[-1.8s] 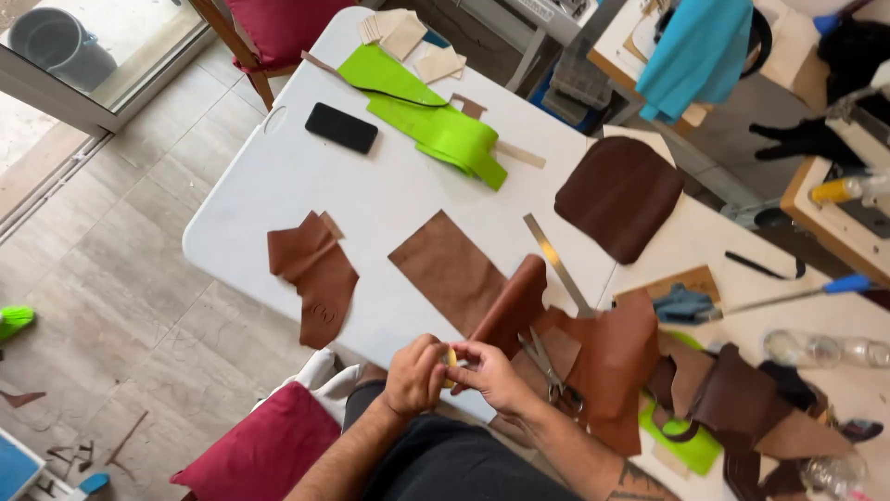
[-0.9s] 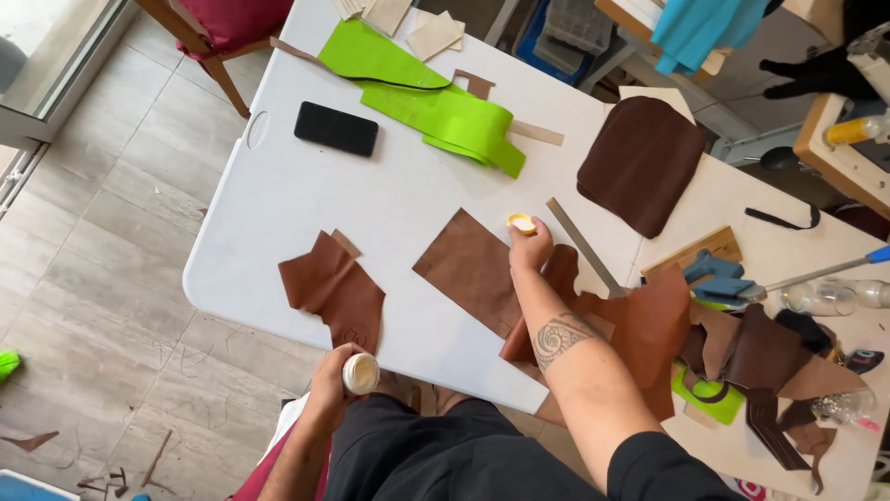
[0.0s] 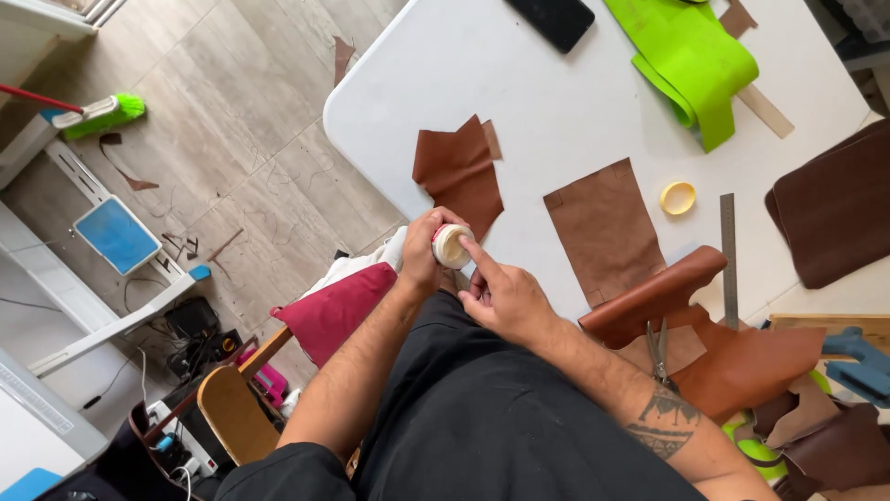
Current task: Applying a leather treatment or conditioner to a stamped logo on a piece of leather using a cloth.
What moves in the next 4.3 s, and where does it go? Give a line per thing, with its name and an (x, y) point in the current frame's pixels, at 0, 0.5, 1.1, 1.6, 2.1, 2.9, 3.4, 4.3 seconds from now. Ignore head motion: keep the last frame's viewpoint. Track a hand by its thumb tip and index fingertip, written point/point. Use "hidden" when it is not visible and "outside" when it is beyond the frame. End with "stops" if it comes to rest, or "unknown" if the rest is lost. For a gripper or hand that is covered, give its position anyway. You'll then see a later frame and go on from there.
small jar of leather cream: (451, 245) (424, 251) (460, 181) (446, 228) (409, 236) (416, 261) stops
brown leather piece with stamped logo: (460, 174) (460, 174) (486, 168) stops
left hand: (438, 212)/(465, 224) (408, 226)/(434, 231) (447, 158)/(467, 169) (430, 197)/(457, 210) (392, 211)/(411, 219) (402, 238)/(418, 247) (403, 238)/(420, 247) (395, 237)/(416, 245)
right hand: (464, 296)/(461, 240) (474, 284)/(479, 253) (511, 271)/(513, 243) (461, 276)/(453, 232) (482, 257)/(477, 224) (465, 257)/(459, 216) (459, 262)/(452, 226) (466, 268)/(462, 244)

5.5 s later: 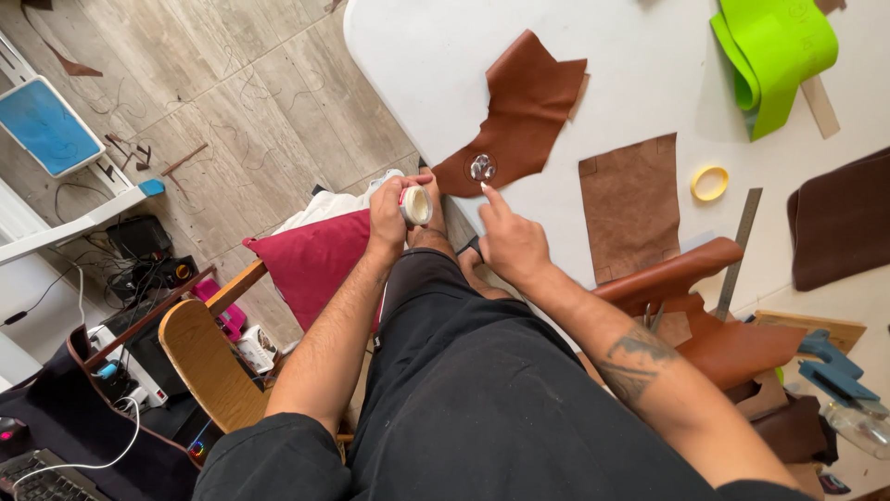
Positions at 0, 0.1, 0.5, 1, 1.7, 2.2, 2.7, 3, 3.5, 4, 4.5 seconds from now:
small jar of leather cream: (416, 205) (421, 204) (434, 205) (405, 209) (452, 203) (452, 232) (509, 247) (542, 267) (529, 272) (535, 340) (545, 341)
yellow jar lid: (709, 182) (709, 182) (709, 182) (709, 182) (709, 182) (709, 182) (625, 203) (570, 291) (569, 328) (596, 345) (557, 366)
left hand: (398, 180)/(418, 192) (400, 179)/(424, 188) (416, 181)/(441, 190) (386, 186)/(411, 193) (435, 170)/(461, 180) (427, 198)/(449, 206) (485, 212)/(504, 216) (534, 227)/(536, 238) (507, 226)/(525, 235) (511, 281)/(542, 285) (530, 292)/(546, 292)
right hand: (494, 234)/(486, 214) (508, 241)/(504, 219) (509, 212)/(506, 209) (498, 226)/(492, 213) (506, 265)/(513, 235) (705, 183)/(803, 177) (608, 200)/(666, 183) (558, 305)/(600, 276) (566, 330)/(592, 318) (583, 354)/(636, 336) (545, 366)/(587, 372)

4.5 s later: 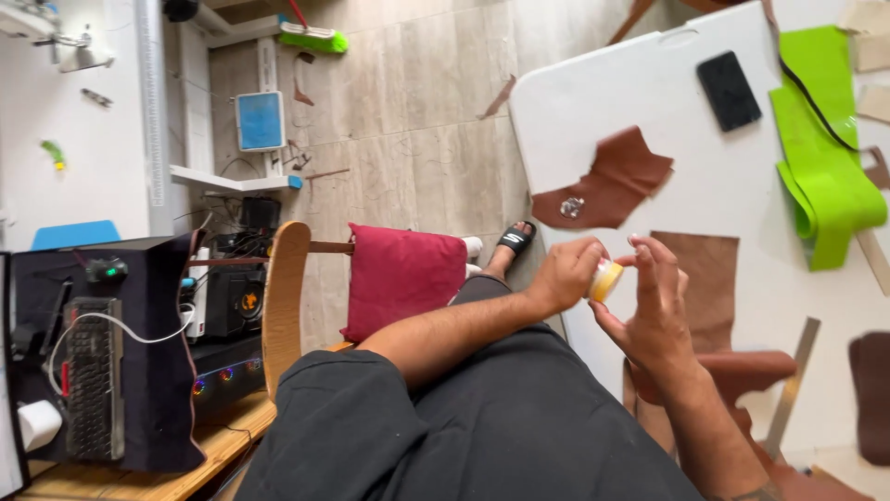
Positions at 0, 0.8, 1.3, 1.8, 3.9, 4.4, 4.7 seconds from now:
small jar of leather cream: (599, 276) (613, 287) (646, 334) (678, 275) (717, 199) stops
yellow jar lid: (608, 281) (619, 291) (631, 336) (662, 279) (724, 198) stops
left hand: (596, 245)/(607, 259) (615, 265)/(620, 269) (668, 327)/(672, 322) (677, 296)/(720, 274) (620, 357)/(639, 336) outside (798, 477)/(815, 404)
right hand: (593, 300)/(639, 247) (626, 297)/(688, 266) (657, 337)/(705, 319) (676, 281)/(734, 288) outside outside outside

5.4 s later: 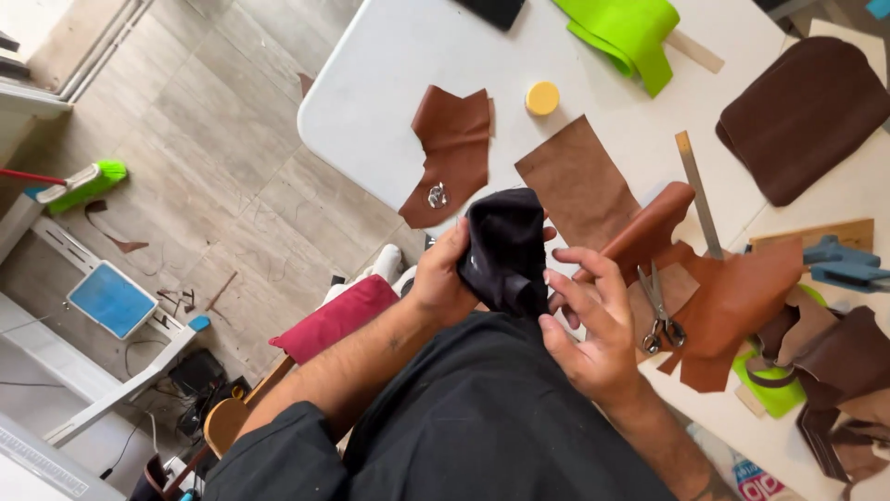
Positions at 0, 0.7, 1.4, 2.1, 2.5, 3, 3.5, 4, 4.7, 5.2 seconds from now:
dark cloth: (505, 252) (494, 279) (502, 245) (500, 197) (485, 206) (449, 253) (453, 270) (473, 279) (502, 298) (486, 294)
wooden chair with red cushion: (337, 320) (337, 320) (401, 347) (390, 281) (382, 231) (365, 280) stops
left hand: (466, 222)/(511, 214) (444, 280)/(460, 272) (426, 310)/(435, 306) (436, 206)/(438, 203) (436, 228)/(435, 228) (436, 286)/(431, 242) (438, 283)/(438, 280) (423, 271)/(425, 272) (411, 277)/(416, 275) (422, 285)/(426, 284)
right hand: (546, 314)/(550, 269) (497, 304)/(502, 281) (519, 248)/(517, 240) (509, 213)/(513, 202) (482, 225)/(488, 217) (443, 276)/(454, 268) (455, 284)/(479, 268) (493, 307)/(511, 285) (592, 320)/(598, 303) (512, 300)/(532, 289)

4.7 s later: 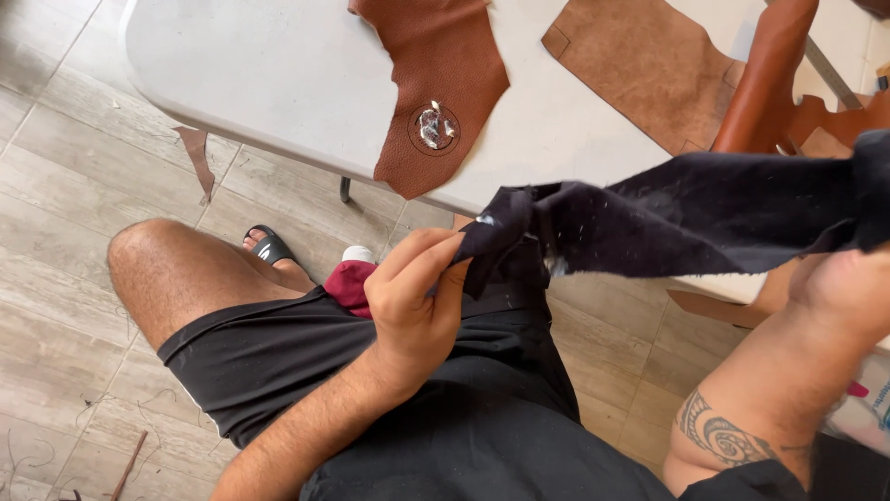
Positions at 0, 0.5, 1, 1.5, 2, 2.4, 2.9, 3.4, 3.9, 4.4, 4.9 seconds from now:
dark cloth: (681, 216) (685, 189) (540, 226) (574, 220) (557, 230) (619, 209) (712, 224) (656, 220) (534, 246) (551, 265) (554, 265)
left hand: (462, 249)/(472, 240) (498, 251)/(505, 249) (487, 242)/(494, 242) (470, 250)/(482, 244) (504, 277)/(528, 265) (534, 291)/(523, 238) (561, 295)/(537, 265) (470, 313)/(488, 266) (503, 260)/(508, 235) (528, 249)/(513, 189) (480, 201)/(473, 216)
right hand: outside/(864, 155) (775, 166)/(794, 128) (576, 286)/(545, 189) (585, 213)/(611, 187) (534, 268)/(545, 228) (608, 211)/(636, 171) (767, 167)/(739, 135) (797, 159)/(807, 114) (520, 314)/(550, 184) (545, 236)/(525, 212) (569, 239)/(542, 247)

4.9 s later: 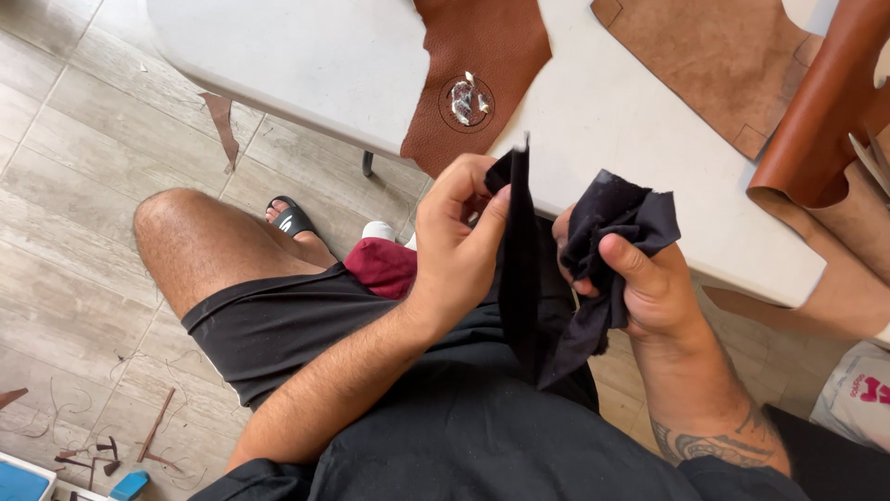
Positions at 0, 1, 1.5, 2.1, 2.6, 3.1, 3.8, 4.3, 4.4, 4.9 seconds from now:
dark cloth: (591, 257) (560, 238) (515, 108) (481, 112) (499, 111) (492, 137) (512, 137) (502, 120) (509, 113) (466, 97)
left hand: (514, 184)/(505, 201) (526, 225)/(523, 222) (428, 166)/(434, 146) (444, 156)/(436, 152) stops
right hand: (609, 230)/(578, 237) (558, 229)/(571, 201) (522, 83)/(498, 72) (472, 97)/(454, 71) (490, 99)/(475, 82) (476, 124)/(471, 113) (501, 117)/(489, 107) (491, 107)/(487, 89) (499, 118)/(489, 95) (464, 98)/(453, 85)

